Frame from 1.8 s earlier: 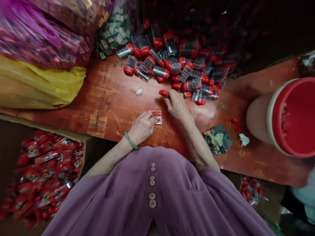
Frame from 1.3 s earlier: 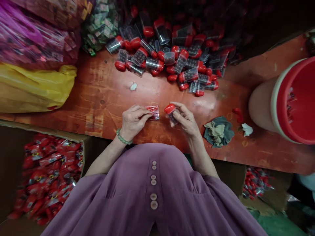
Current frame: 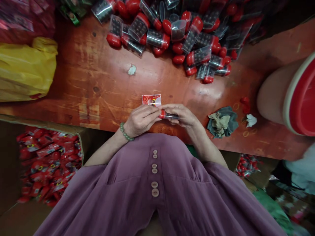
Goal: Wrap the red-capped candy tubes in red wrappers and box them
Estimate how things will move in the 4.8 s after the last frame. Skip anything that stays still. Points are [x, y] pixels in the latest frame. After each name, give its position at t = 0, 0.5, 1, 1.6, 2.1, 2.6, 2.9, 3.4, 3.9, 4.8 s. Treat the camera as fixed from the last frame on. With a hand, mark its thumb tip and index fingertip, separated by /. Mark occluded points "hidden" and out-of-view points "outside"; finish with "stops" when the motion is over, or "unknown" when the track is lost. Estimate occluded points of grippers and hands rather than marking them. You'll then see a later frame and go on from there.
red-capped candy tube: [169, 115] [163, 111] [151, 105] [138, 102] [138, 95] [139, 95] [137, 96] [137, 103] hidden hidden
red candy wrapper: [157, 115] [151, 104] [140, 102] [126, 97] [133, 90] [135, 91] [135, 93] [138, 102] hidden hidden
left hand: [159, 118]/[162, 115] [149, 113]/[144, 96] [149, 108]/[151, 109] [139, 97]/[140, 98] [138, 96]/[143, 97] [140, 95]/[143, 96] [138, 95]/[141, 94] [144, 107]/[148, 104] unknown
right hand: [165, 111]/[158, 111] [164, 106]/[156, 101] [153, 109]/[147, 97] [144, 110]/[138, 97] [144, 107]/[146, 95] [147, 107]/[146, 94] [145, 109]/[145, 95] [145, 116]/[147, 107] [156, 111]/[154, 101] [195, 69]/[190, 60]

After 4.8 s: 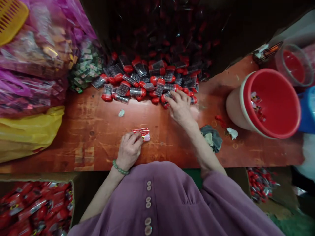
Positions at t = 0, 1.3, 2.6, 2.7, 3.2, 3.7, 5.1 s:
red-capped candy tube: [169, 98] [154, 150] [151, 152] [150, 151] [150, 152] [143, 145] [126, 139]
red candy wrapper: [142, 135] [140, 139] [143, 152] [142, 152] [144, 151] [140, 143] [119, 131]
left hand: [141, 140]/[144, 140] [140, 144]/[140, 144] [143, 154]/[145, 152] [143, 153]/[145, 150] [146, 153]/[148, 149] [144, 155]/[138, 139] [123, 135]/[128, 134]
right hand: [168, 106]/[164, 100] [153, 145]/[148, 139] [149, 148]/[144, 147] [148, 148]/[144, 146] [147, 148]/[144, 146] [144, 143]/[141, 139] [132, 140]/[132, 136]

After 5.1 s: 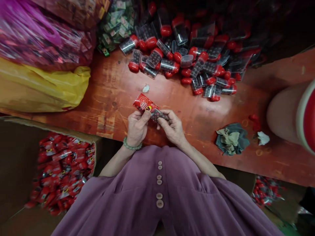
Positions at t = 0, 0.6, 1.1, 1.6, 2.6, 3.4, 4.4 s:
red-capped candy tube: [157, 115] [155, 115] [133, 130] hidden hidden hidden hidden
red candy wrapper: [146, 106] [153, 114] [133, 130] hidden hidden hidden hidden
red-capped candy tube: hidden hidden hidden hidden [194, 85] [191, 118] [173, 127]
red candy wrapper: hidden hidden hidden [160, 116] [160, 116] [161, 118] [161, 129]
left hand: [152, 110]/[154, 111] [163, 119]/[166, 117] [146, 139]/[148, 133] unknown
right hand: [158, 118]/[157, 114] [157, 127]/[167, 122] [155, 143]/[162, 133] [165, 124]/[161, 119] [190, 92]/[192, 85] [184, 126]/[195, 107] [172, 130]/[177, 123]

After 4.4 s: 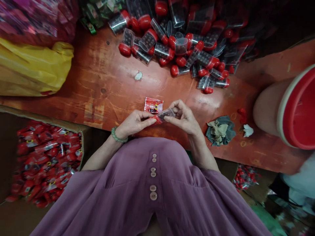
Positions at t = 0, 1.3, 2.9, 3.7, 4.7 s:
red-capped candy tube: [165, 115] [140, 106] hidden hidden hidden
red candy wrapper: [154, 119] [140, 103] hidden hidden hidden
red-capped candy tube: [180, 70] [180, 70] [180, 70] [180, 70] [175, 108]
left hand: [159, 122]/[161, 122] [141, 111]/[149, 111] unknown
right hand: [164, 119]/[170, 112] [148, 116]/[143, 104] [160, 116]/[161, 106] [173, 94]/[168, 91] [175, 105]/[170, 98]

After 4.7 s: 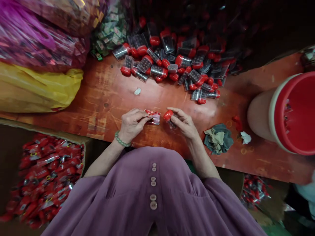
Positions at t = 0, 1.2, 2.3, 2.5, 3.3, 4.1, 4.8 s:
red-capped candy tube: [170, 119] [165, 129] [154, 121] [150, 121] [150, 118] [144, 118] [142, 121]
red candy wrapper: [153, 117] [154, 127] [142, 117] [138, 114] [138, 110] [135, 108] [141, 116]
left hand: [150, 116]/[151, 117] [152, 130]/[155, 127] [144, 122]/[147, 118] [143, 118]/[146, 118] [144, 112]/[145, 114] [142, 114]/[143, 115] [143, 121]/[146, 124]
right hand: [170, 116]/[166, 109] [161, 124]/[156, 123] [151, 125]/[148, 116] [145, 126]/[145, 115] [146, 123]/[146, 110] [146, 127]/[144, 113] [145, 130]/[146, 118]

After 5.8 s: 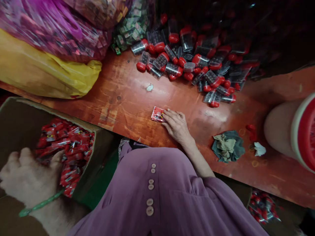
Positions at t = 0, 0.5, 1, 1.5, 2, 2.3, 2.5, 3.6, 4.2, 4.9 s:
red-capped candy tube: hidden hidden hidden [192, 71] [185, 103] [182, 108] [175, 110] [170, 118] [167, 117] [164, 117]
stack of red wrappers: [159, 115] [161, 114] [167, 113] [163, 116] stops
left hand: [69, 144]/[53, 133] [130, 200]/[136, 184] [161, 120]/[167, 115] [167, 120]/[163, 120] [163, 115]/[164, 116] [167, 120]/[170, 120] [170, 118]/[172, 118] [175, 129]/[173, 133] [167, 125]/[164, 128] [165, 128]/[164, 130]
right hand: [162, 123]/[161, 115] [165, 120]/[162, 120] [167, 121]/[163, 121] [187, 69]/[186, 70] [189, 103]/[189, 97] [185, 110]/[186, 107] [179, 114]/[180, 111] [172, 128]/[162, 111] [171, 111]/[168, 109] [167, 113]/[161, 101]

